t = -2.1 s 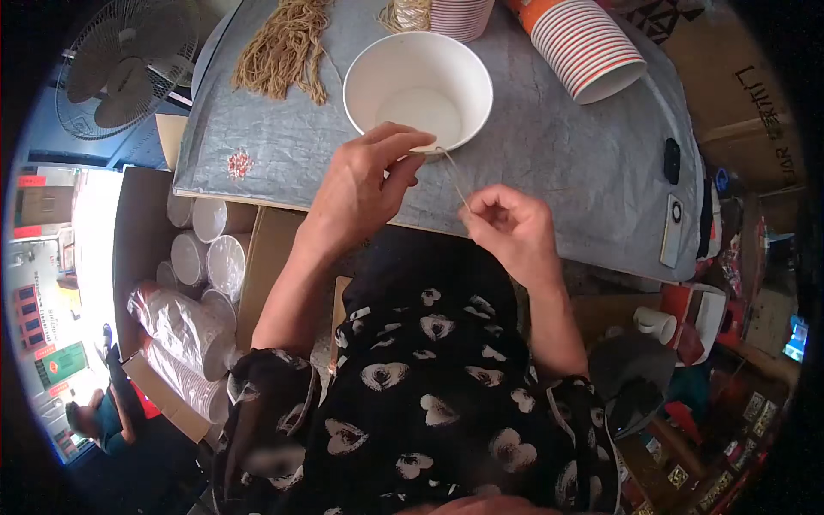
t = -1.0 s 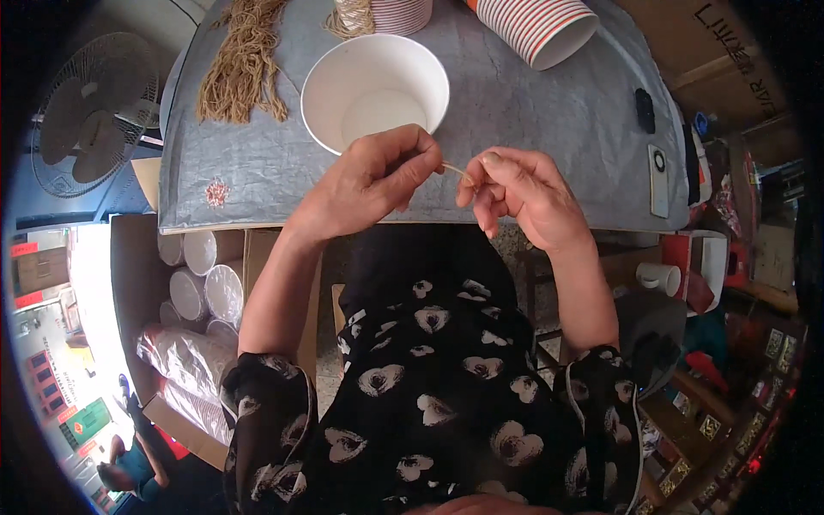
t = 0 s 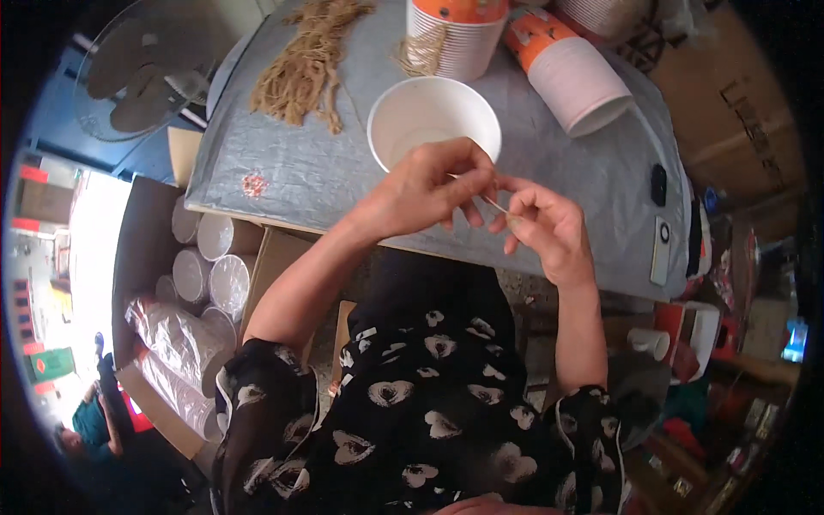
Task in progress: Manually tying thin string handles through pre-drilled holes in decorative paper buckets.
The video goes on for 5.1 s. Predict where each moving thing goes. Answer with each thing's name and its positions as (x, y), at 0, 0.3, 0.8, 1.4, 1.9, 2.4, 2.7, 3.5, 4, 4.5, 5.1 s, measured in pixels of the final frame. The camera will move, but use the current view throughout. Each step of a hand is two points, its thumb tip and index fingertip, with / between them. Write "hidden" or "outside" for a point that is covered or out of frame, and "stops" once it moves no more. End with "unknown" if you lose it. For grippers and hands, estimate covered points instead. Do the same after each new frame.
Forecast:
thin jute string: (494, 205) (513, 209) (507, 200) (496, 197) (486, 199) (480, 211) (481, 203) (478, 207) (478, 188) (475, 184) (472, 194)
left hand: (489, 175)/(488, 181) (503, 191)/(499, 196) (491, 197)/(495, 203) (477, 201)/(477, 197) (470, 212)/(473, 197) (469, 213)/(473, 197) (458, 213)/(459, 197) (466, 214)/(466, 203) (457, 198)/(452, 194) (464, 193)/(461, 191) (462, 199)/(465, 195)
right hand: (513, 215)/(511, 219) (532, 209)/(528, 211) (522, 194)/(519, 196) (512, 194)/(509, 193) (495, 192)/(489, 198) (484, 204)/(480, 205) (498, 192)/(495, 193) (484, 193)/(477, 201) (502, 192)/(495, 187) (472, 208)/(481, 193) (480, 208)/(481, 203)

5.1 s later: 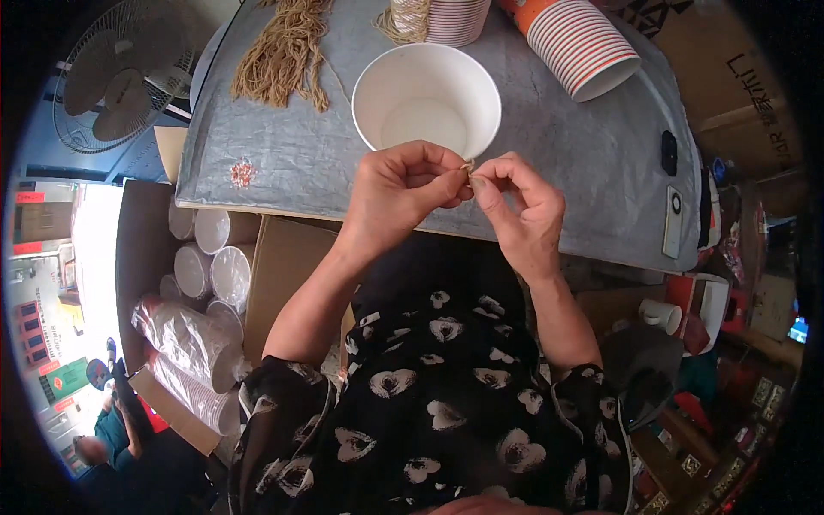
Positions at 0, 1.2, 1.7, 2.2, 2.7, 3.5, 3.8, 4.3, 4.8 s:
orange paper bucket with white interior: (426, 103) (426, 103) (426, 103) (426, 103) (426, 103) (426, 103) (426, 103) (426, 103) (419, 72)
thin jute string: (469, 167) (466, 181) (477, 185) (480, 174) (486, 168) (508, 192) (525, 193) (548, 180) (571, 158)
left hand: (458, 173)/(461, 168) (460, 185)/(457, 178) (463, 181)/(460, 176) (468, 178)/(470, 169) (478, 174)/(483, 177) (490, 202)/(493, 191) (490, 193)/(496, 180) (460, 169)/(467, 151) (473, 130)/(479, 110)
right hand: (478, 182)/(479, 177) (476, 181)/(470, 175) (493, 177)/(482, 180) (487, 170)/(479, 168) (502, 162)/(495, 159) (520, 198)/(526, 192) (550, 202)/(555, 202) (616, 212)/(611, 210) (648, 199)/(639, 176)

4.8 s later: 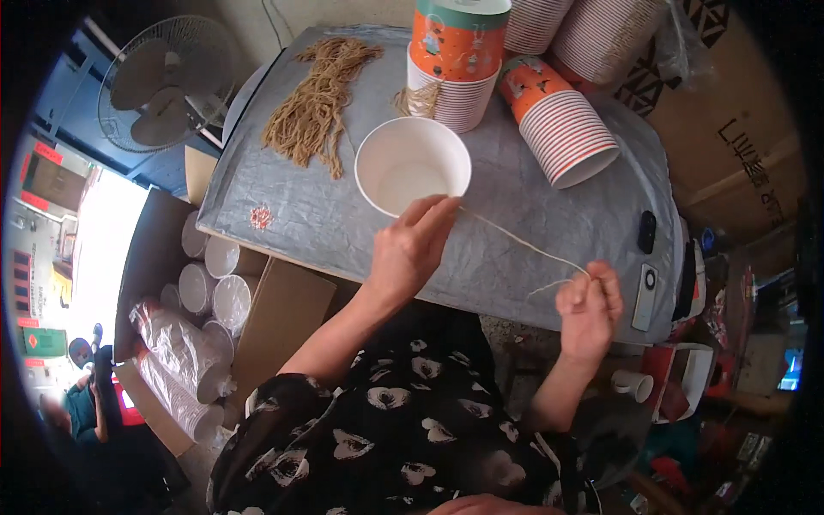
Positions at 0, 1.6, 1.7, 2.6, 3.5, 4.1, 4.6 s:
orange paper bucket with white interior: (413, 169) (412, 172) (412, 172) (412, 172) (437, 171) (415, 200) (417, 205)
thin jute string: (530, 246) (464, 259) (465, 260) (448, 265) (427, 195) (409, 190) (412, 198)
left hand: (452, 219)/(458, 203) (391, 256)/(388, 257) (390, 257)/(388, 258) (439, 283)/(440, 272) (400, 219)/(394, 195) (367, 262)/(380, 248) (389, 272)/(386, 255)
right hand: (596, 282)/(590, 262) (524, 260)/(519, 240) (516, 262)/(515, 244) (469, 278)/(465, 281) (437, 195)/(439, 197) (415, 237)/(423, 240) (420, 248)/(427, 253)

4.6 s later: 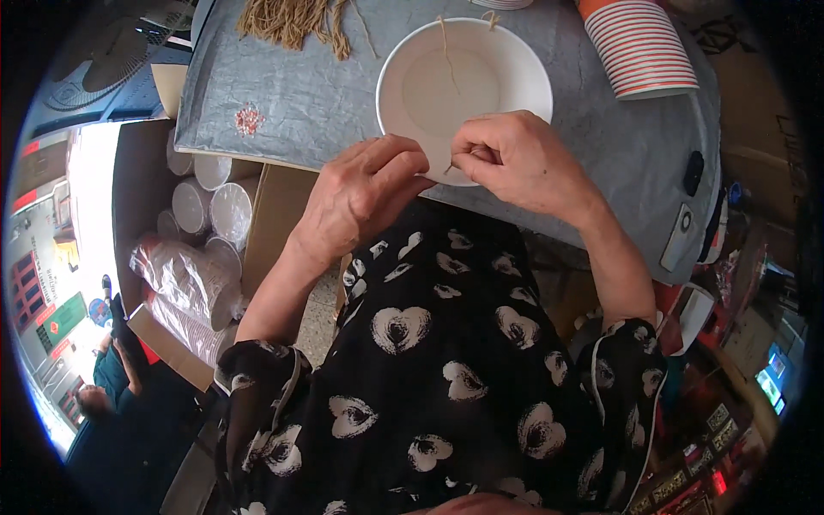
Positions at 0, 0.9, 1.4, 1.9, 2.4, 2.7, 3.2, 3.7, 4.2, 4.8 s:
orange paper bucket with white interior: (463, 99) (471, 101) (467, 100) (459, 75) (497, 74) (496, 77) (462, 29) (461, 32) (461, 32) (458, 44)
thin jute string: (456, 88) (466, 85) (459, 87) (394, 48) (441, 32) (461, 31) (505, 119) (512, 157) (496, 146) (482, 90)
left hand: (422, 184)/(421, 164) (425, 183)/(429, 168) (428, 185)/(445, 170) (455, 122)/(462, 109) (500, 97)/(510, 92) (502, 106)/(507, 103) (459, 104)/(466, 77) (487, 160)/(499, 150) (487, 128)/(479, 106) (476, 127)/(477, 109)
right hand: (465, 156)/(473, 161) (472, 167)/(478, 168) (468, 164)/(474, 166) (507, 127)/(514, 104) (509, 108)/(530, 89) (518, 101)/(533, 96) (536, 142)/(531, 138) (543, 157)/(522, 154) (515, 170)/(514, 169) (520, 106)/(524, 97)

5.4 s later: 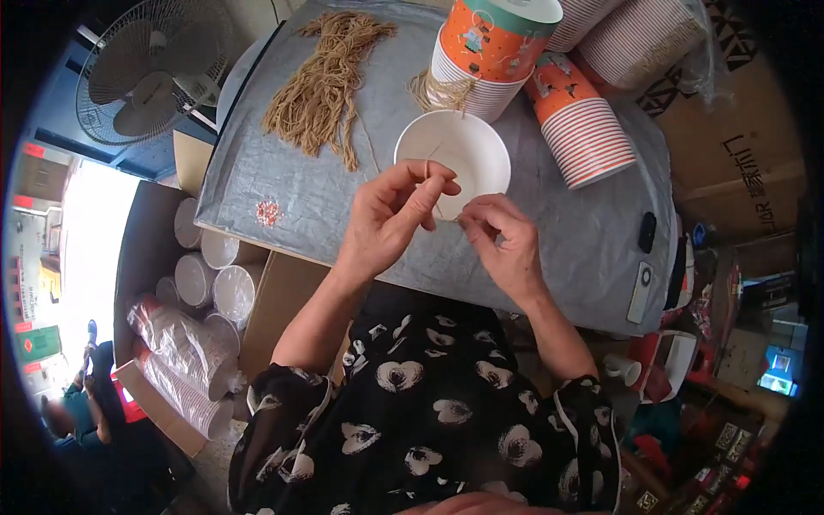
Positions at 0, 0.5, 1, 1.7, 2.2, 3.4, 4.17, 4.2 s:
orange paper bucket with white interior: (452, 165) (472, 174) stops
thin jute string: (430, 174) (439, 211) (457, 179) (471, 173) (471, 166) (453, 156) (467, 173) (469, 173)
left hand: (437, 181)/(450, 180) (432, 191)/(446, 211) (434, 178)/(460, 200) (455, 176)/(468, 184) (458, 183)/(459, 176) (442, 163)/(443, 160) (462, 171)/(462, 173) (463, 172)/(463, 174)
right hand: (464, 224)/(466, 218) (453, 207)/(452, 195) (471, 172)/(473, 177) (487, 163)/(487, 165) (475, 150)/(469, 154) (452, 138)/(451, 143) (466, 195)/(479, 178) (466, 195)/(479, 178)

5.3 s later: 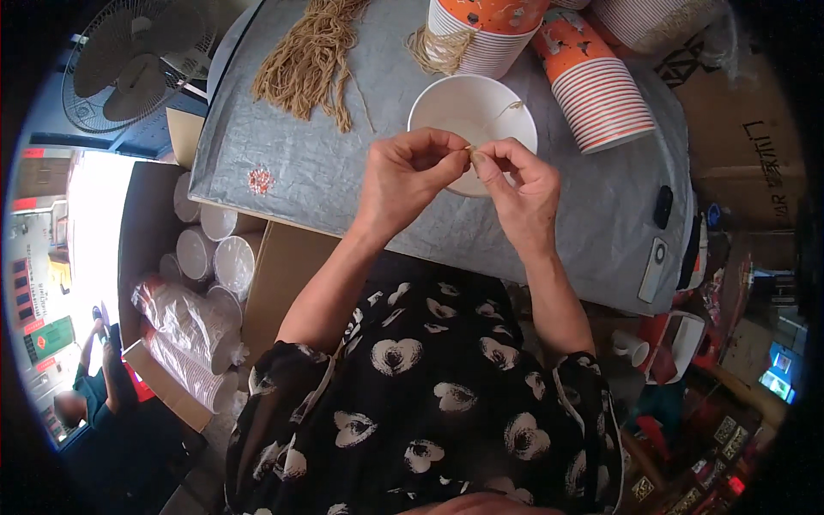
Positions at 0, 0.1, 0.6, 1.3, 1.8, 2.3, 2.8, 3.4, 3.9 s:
right hand: (475, 159)/(477, 154) (477, 157)/(477, 154) (481, 153)/(477, 155) (478, 155)/(469, 152) (483, 158)/(477, 159) (484, 154)/(478, 156) (486, 150)/(476, 155) (494, 146)/(481, 149) (488, 154)/(483, 156)

